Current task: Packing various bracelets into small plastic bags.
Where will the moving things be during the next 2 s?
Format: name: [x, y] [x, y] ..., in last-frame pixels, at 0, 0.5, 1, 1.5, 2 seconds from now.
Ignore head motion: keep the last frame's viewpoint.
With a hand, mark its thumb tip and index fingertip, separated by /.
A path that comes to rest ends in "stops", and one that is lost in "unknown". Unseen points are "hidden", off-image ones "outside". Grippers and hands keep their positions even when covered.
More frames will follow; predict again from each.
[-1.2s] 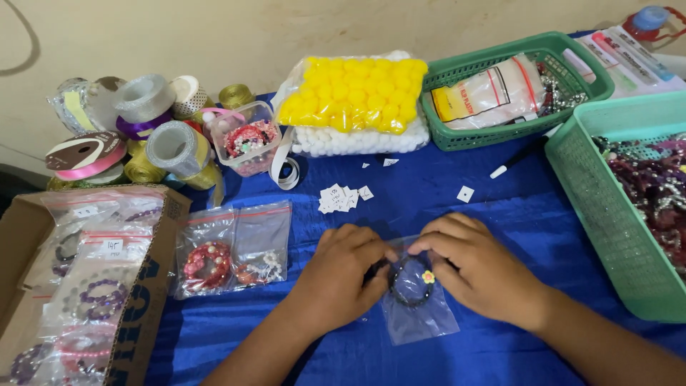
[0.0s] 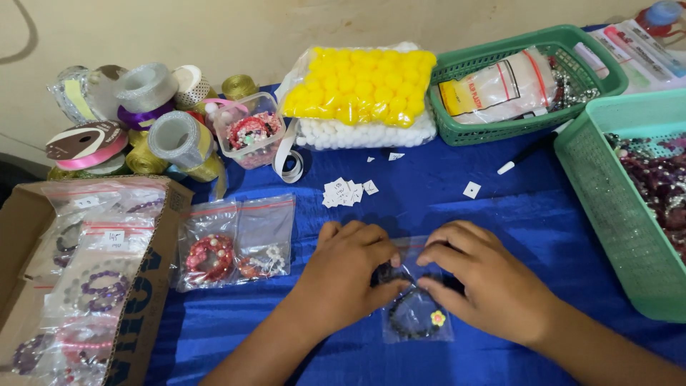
left hand: [403, 290]/[394, 267] [401, 301]/[401, 269] [396, 312]/[393, 266] [389, 319]/[393, 265] [398, 299]/[395, 265]
right hand: [425, 284]/[426, 263] [434, 283]/[426, 257] [428, 298]/[418, 263] [420, 289]/[410, 249] [415, 285]/[407, 252]

